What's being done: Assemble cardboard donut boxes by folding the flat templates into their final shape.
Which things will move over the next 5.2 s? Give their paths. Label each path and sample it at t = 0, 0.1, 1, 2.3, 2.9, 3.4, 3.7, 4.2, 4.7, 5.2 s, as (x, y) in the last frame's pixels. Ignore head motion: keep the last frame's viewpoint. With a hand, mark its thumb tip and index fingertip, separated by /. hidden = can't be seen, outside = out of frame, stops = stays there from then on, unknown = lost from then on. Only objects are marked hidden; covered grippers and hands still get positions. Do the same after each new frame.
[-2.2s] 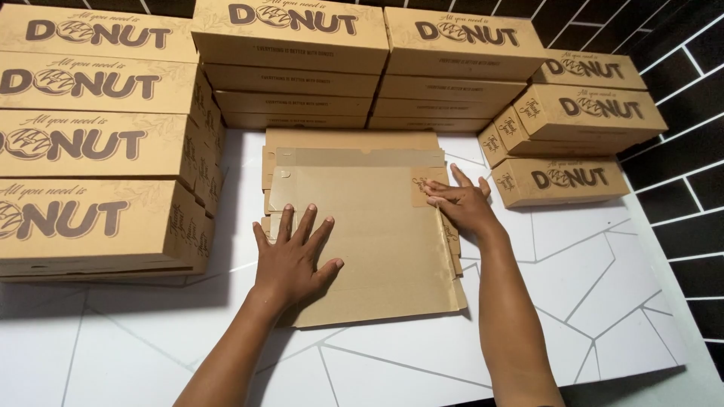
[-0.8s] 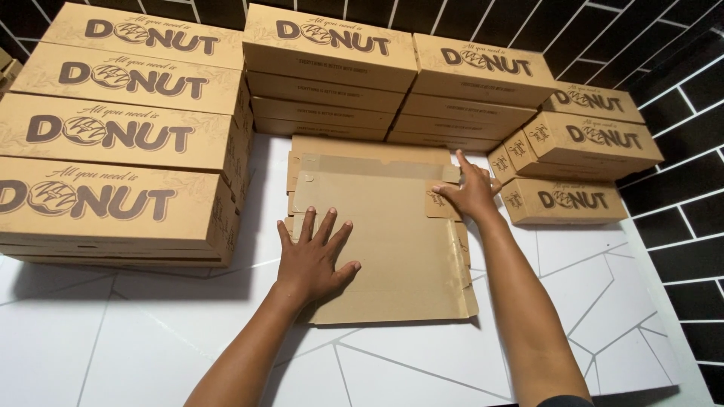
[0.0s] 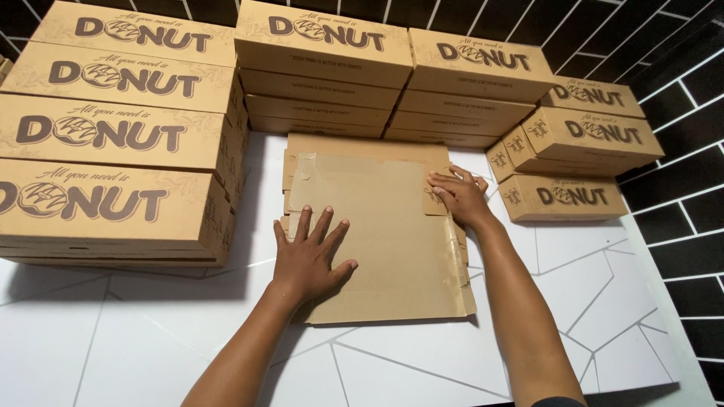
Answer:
flat cardboard donut box template: (377, 236) (377, 236) (375, 235) (373, 233) (374, 216) (381, 208) stops
left hand: (352, 263)/(346, 224) (352, 262)/(346, 224) (352, 259)/(345, 222) (349, 255)/(343, 219) (339, 232)/(341, 197) (286, 286)/(317, 253) (290, 286)/(312, 248) (330, 267)/(323, 233) (334, 273)/(322, 233) (335, 278)/(321, 234)
right hand: (435, 189)/(428, 180) (435, 189)/(430, 181) (436, 192)/(430, 182) (435, 235)/(434, 211) (399, 262)/(407, 231) (404, 253)/(412, 225) stops

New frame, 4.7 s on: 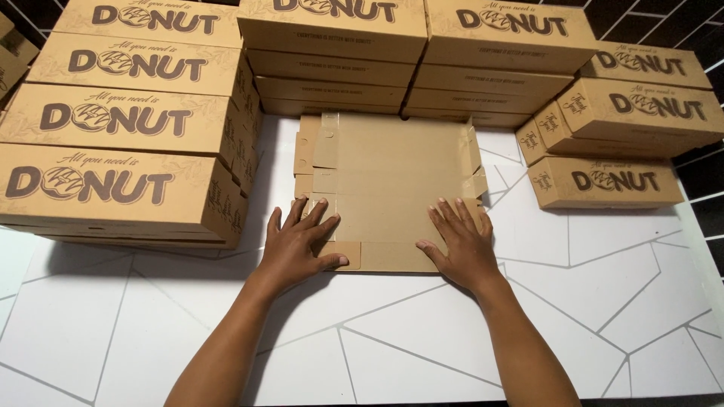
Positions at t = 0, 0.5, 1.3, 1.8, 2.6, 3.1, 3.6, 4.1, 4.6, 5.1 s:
left hand: (349, 259)/(338, 219) (349, 265)/(338, 219) (350, 245)/(314, 199) (350, 245)/(302, 209) (343, 247)/(329, 208) (350, 244)/(347, 206) (353, 245)/(347, 210) (354, 251)/(351, 212) (357, 250)/(355, 229) (356, 251)/(349, 224)

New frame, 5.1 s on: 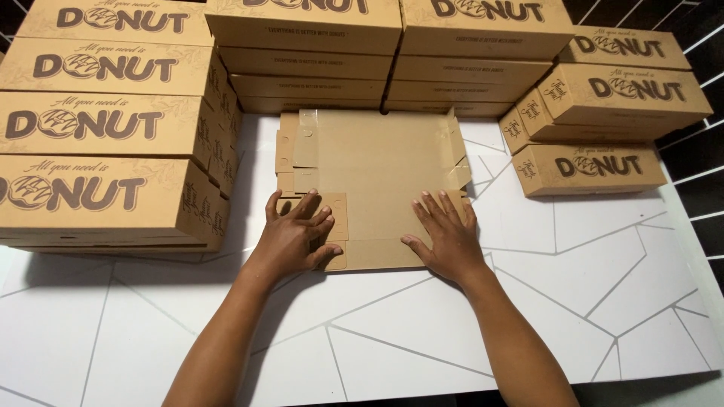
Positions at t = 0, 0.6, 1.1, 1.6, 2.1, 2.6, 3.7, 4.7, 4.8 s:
left hand: (342, 249)/(334, 222) (344, 246)/(336, 210) (342, 246)/(334, 210) (344, 244)/(330, 206) (343, 244)/(333, 209) (344, 246)/(337, 214) (342, 239)/(340, 223) (338, 209)/(306, 177) (340, 210)/(321, 177)

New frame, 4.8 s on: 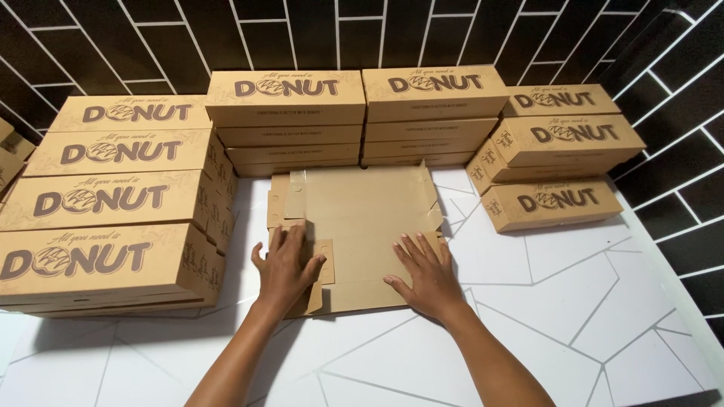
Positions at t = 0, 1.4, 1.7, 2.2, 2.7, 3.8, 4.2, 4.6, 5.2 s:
left hand: (322, 256)/(304, 227) (325, 249)/(323, 235) (326, 246)/(326, 239) (328, 238)/(296, 208) (327, 220)/(321, 191) (323, 207)/(317, 188) (320, 210)/(320, 204) (319, 205)/(318, 200) (316, 200)/(301, 190)

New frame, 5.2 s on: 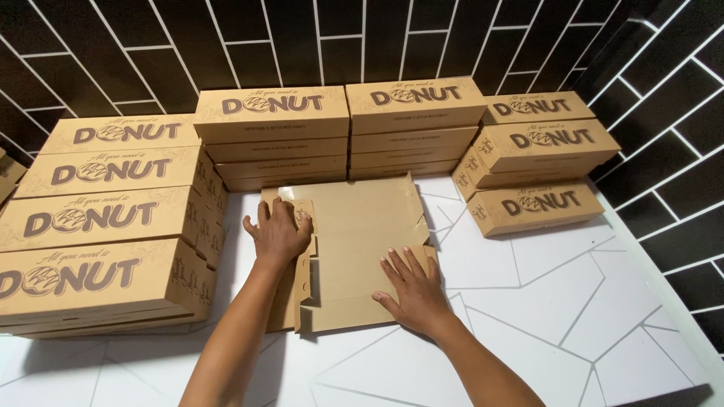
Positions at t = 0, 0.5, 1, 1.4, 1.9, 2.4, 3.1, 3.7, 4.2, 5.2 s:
left hand: (304, 219)/(289, 209) (308, 214)/(302, 197) (307, 215)/(305, 200) (309, 214)/(303, 199) (310, 217)/(304, 199) (310, 216)/(305, 199) (310, 215)/(305, 199) (312, 216)/(306, 199) (314, 214)/(307, 197) (322, 334)/(324, 301)
right hand: (373, 293)/(383, 263) (374, 294)/(382, 263) (374, 295)/(382, 265) (374, 295)/(383, 265) (373, 295)/(383, 265) (374, 295)/(383, 265) (374, 295)/(383, 264) (374, 294)/(383, 264) (375, 292)/(384, 262) (415, 271)/(427, 274)

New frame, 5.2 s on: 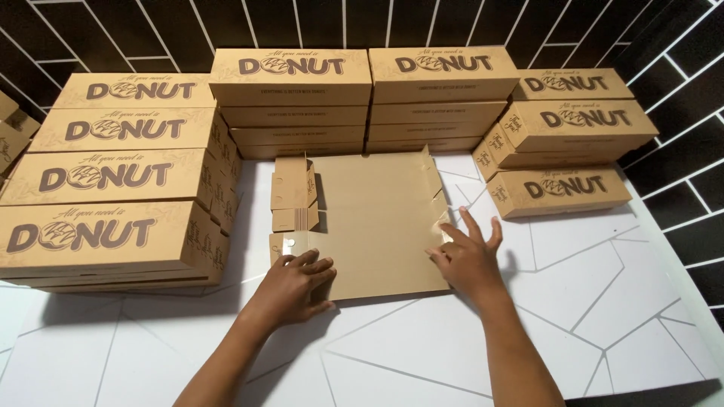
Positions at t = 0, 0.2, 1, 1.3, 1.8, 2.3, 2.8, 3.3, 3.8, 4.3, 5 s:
flat cardboard donut box template: (373, 225) (372, 221) (375, 214) (373, 212) (374, 209) (370, 208) (376, 211) (377, 212) (373, 208) stops
left hand: (332, 306)/(335, 275) (328, 280)/(322, 278) (319, 250)/(312, 245) (324, 252)/(329, 242) (341, 271)/(340, 249) (302, 265)/(304, 246) (297, 275)/(285, 227) (294, 267)/(293, 265) (305, 256)/(301, 236) (305, 262)/(283, 230) (302, 259)/(278, 237)
right hand: (428, 250)/(440, 254) (428, 257)/(449, 256) (427, 248)/(460, 249) (424, 243)/(437, 227) (385, 284)/(383, 258) (425, 266)/(426, 243) (393, 270)/(392, 239) (343, 267)/(336, 261) (331, 271)/(328, 260) stops

